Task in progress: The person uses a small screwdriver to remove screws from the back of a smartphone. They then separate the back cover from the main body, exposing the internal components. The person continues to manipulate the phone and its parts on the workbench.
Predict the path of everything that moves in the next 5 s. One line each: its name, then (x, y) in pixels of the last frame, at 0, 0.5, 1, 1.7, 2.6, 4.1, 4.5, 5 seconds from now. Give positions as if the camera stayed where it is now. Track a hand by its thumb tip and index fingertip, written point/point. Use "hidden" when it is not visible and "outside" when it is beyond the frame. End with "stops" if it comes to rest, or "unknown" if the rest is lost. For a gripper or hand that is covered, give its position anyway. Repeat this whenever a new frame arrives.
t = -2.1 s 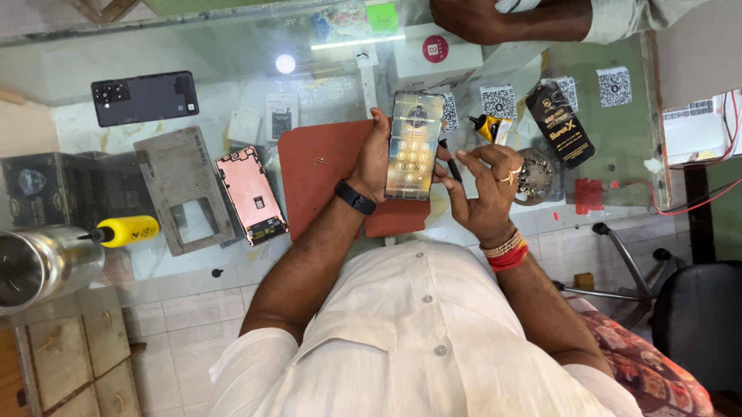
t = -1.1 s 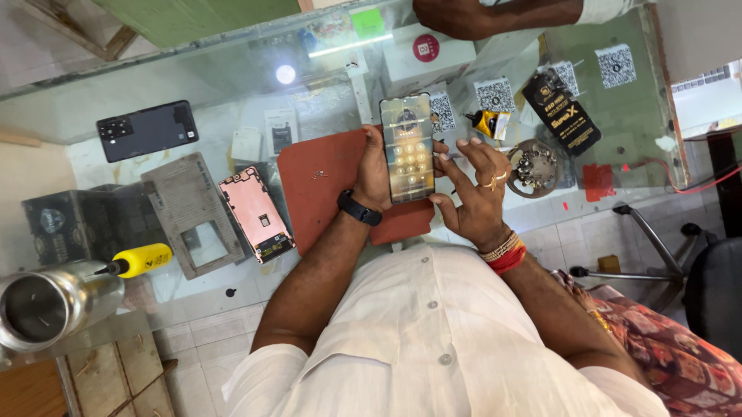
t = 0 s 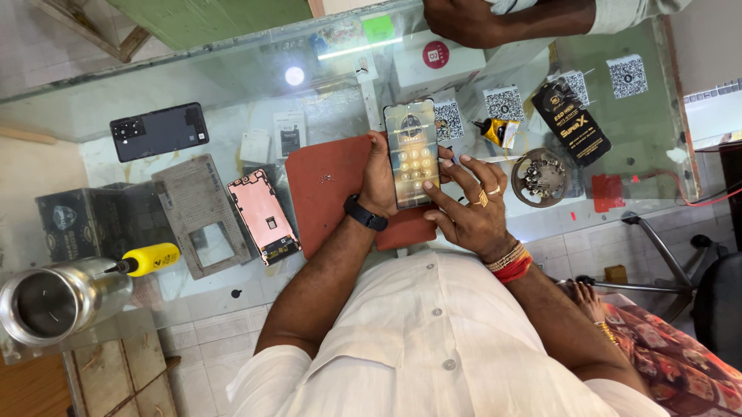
right hand: (422, 215)/(425, 185) (422, 215)/(430, 184) (424, 213)/(435, 185) (420, 215)/(427, 183) (430, 213)/(448, 178) (402, 225)/(425, 200) (410, 218)/(434, 195) (425, 218)/(450, 200)

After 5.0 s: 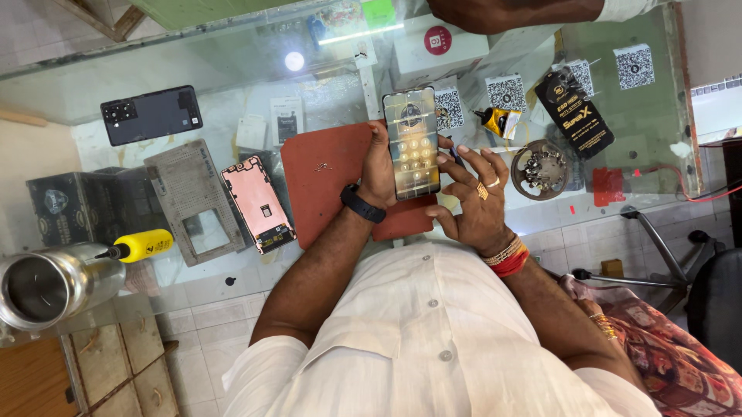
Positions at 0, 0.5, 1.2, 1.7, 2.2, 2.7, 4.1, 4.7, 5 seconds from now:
smartphone without back cover: (412, 144) (412, 143) (414, 142) (412, 143) (411, 141) (411, 142) (409, 142) (406, 132) (381, 143)
left hand: (365, 122)/(433, 119) (365, 122)/(434, 114) (370, 125)/(433, 118) (368, 123)/(434, 122) (366, 121)/(441, 128) (365, 120)/(435, 118) (362, 120)/(433, 122) (353, 107)/(428, 94) (321, 127)/(403, 102)
right hand: (423, 208)/(449, 191) (420, 213)/(443, 193) (410, 218)/(432, 196) (428, 206)/(454, 187) (418, 211)/(442, 191) (419, 222)/(446, 202) (464, 190)/(474, 200) (458, 186)/(466, 190) (437, 198)/(439, 188)

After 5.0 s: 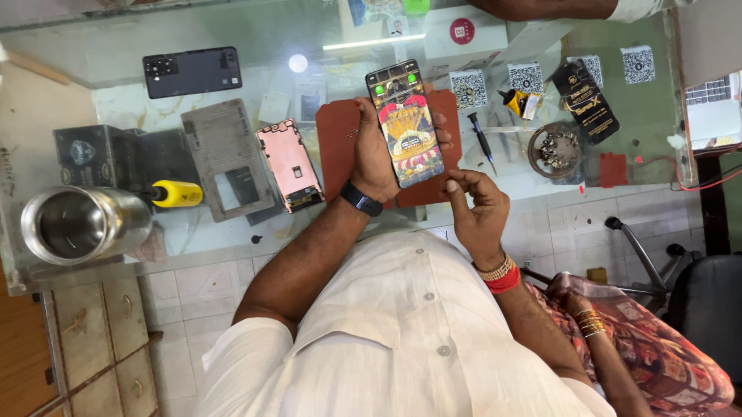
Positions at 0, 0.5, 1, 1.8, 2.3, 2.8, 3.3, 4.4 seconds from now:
smartphone without back cover: (405, 124) (394, 142) (398, 148) (392, 153) (394, 159) (404, 151) (395, 153) (396, 166)
left hand: (351, 102)/(427, 88) (349, 125)/(408, 100) (373, 127)/(404, 116) (353, 162)/(413, 112) (353, 164)/(416, 119) (364, 128)/(406, 111) (368, 131)/(409, 129) (399, 157)/(401, 141)
right hand: (450, 183)/(453, 174) (395, 210)/(440, 153) (410, 201)/(438, 157) (398, 210)/(439, 160) (399, 218)/(448, 168) (411, 203)/(435, 191) (414, 200)/(414, 189) (405, 175)/(404, 149)

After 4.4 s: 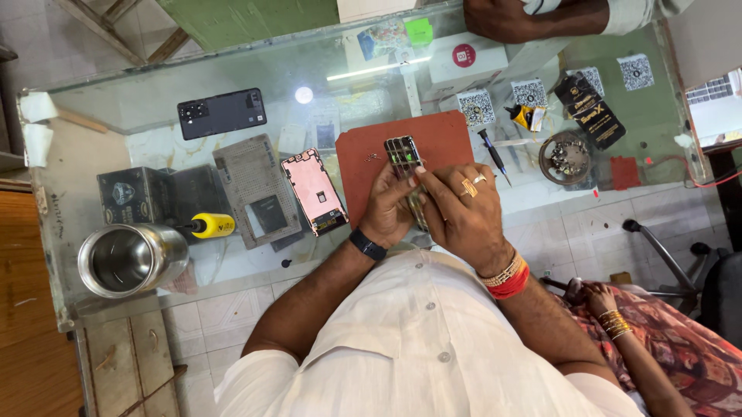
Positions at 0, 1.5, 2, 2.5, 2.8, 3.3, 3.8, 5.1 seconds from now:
smartphone without back cover: (412, 185) (430, 194) (424, 192) (429, 198) (429, 201) (430, 206) stops
left hand: (413, 177)/(413, 161) (430, 184)/(433, 169) (428, 183)/(425, 169) (426, 182)/(434, 175) (426, 186)/(440, 179) (428, 188)/(446, 182) (428, 188)/(447, 183) (430, 193)/(451, 187)
right hand: (421, 193)/(420, 169) (451, 175)/(452, 170) (440, 187)/(443, 184) (439, 190)/(450, 189) (452, 185)/(459, 188) (460, 179)/(466, 176) (461, 181)/(450, 172) (458, 177)/(467, 175)

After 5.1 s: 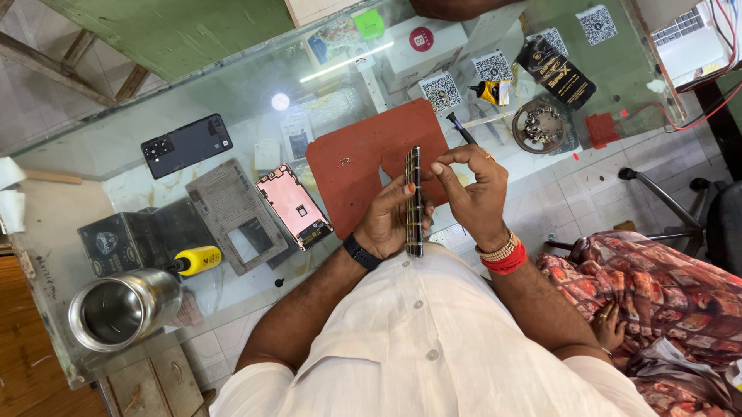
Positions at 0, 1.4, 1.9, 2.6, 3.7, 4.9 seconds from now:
smartphone without back cover: (414, 202) (404, 191) (406, 194) (398, 189) (385, 163) (379, 165)
left hand: (410, 185)/(431, 174) (419, 201)/(396, 165) (418, 199)/(395, 169) (411, 192)/(393, 161) (363, 157)/(372, 140) (378, 177)/(360, 129)
right hand: (434, 164)/(444, 161) (433, 195)/(423, 173) (427, 197)/(419, 177) (421, 198)/(420, 157) (425, 197)/(419, 191) (414, 217)/(430, 179)

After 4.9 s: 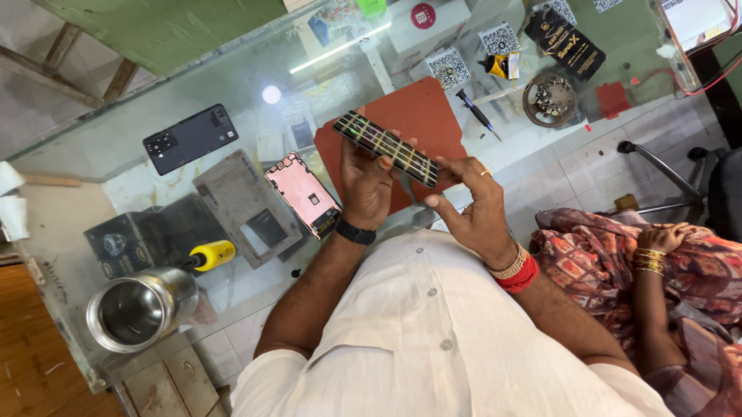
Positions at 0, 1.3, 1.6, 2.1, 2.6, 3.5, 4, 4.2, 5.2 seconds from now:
smartphone without back cover: (386, 149) (458, 157) (455, 148) (405, 142) (407, 154) (396, 160) (410, 152) (398, 164) (398, 164)
small black and blue screwdriver: (478, 114) (478, 114) (478, 114) (478, 114) (478, 114) (475, 112) (470, 137) (430, 133) (360, 132)
left hand: (387, 161)/(363, 113) (414, 174)/(400, 123) (362, 195)/(346, 175) (383, 185)/(369, 156) (396, 160)/(390, 147) (394, 157)/(394, 124) (425, 169)/(409, 138) (393, 200)/(381, 178) (315, 244)/(303, 244)
right hand: (425, 199)/(440, 160) (485, 195)/(456, 164) (459, 180)/(468, 135) (438, 168)/(413, 154) (450, 161)/(453, 151) (476, 128)/(479, 118) (467, 138)/(472, 127) (433, 141)/(458, 101) (381, 137)/(380, 98)

